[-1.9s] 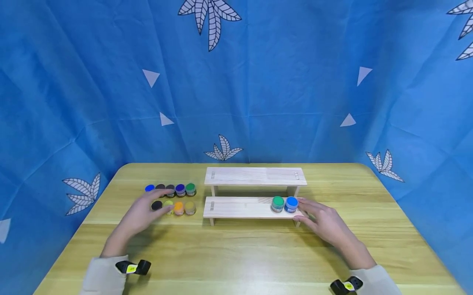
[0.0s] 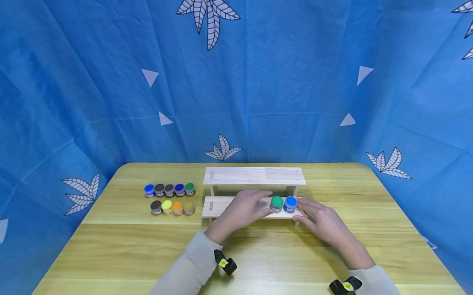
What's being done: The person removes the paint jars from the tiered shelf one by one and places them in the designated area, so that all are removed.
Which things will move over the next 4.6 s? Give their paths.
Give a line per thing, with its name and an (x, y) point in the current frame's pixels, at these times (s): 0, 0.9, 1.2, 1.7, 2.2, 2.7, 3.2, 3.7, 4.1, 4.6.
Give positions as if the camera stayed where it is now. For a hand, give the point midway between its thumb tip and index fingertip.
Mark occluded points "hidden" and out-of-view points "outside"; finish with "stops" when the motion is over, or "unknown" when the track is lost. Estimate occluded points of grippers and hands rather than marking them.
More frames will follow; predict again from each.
green-lidded paint jar: (276, 204) (274, 204) (264, 204) (242, 203) (214, 200) (190, 199) (169, 198) (152, 197) (143, 200) (145, 206)
left hand: (274, 201) (278, 202) (270, 203) (247, 202) (219, 198) (195, 196) (173, 195) (156, 193) (148, 196) (150, 201)

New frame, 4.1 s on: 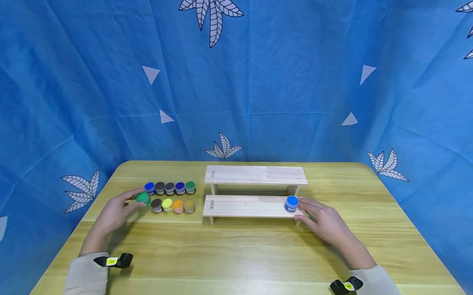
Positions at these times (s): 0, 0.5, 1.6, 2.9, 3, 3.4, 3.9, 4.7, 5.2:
light blue-lidded paint jar: (292, 204) (292, 204) (292, 204) (292, 204) (292, 204) (292, 204) (292, 204) (286, 204) (263, 208)
left hand: (148, 195) (150, 200) (164, 190) (252, 204) (257, 205) (277, 203) (290, 200) (291, 203) (269, 206)

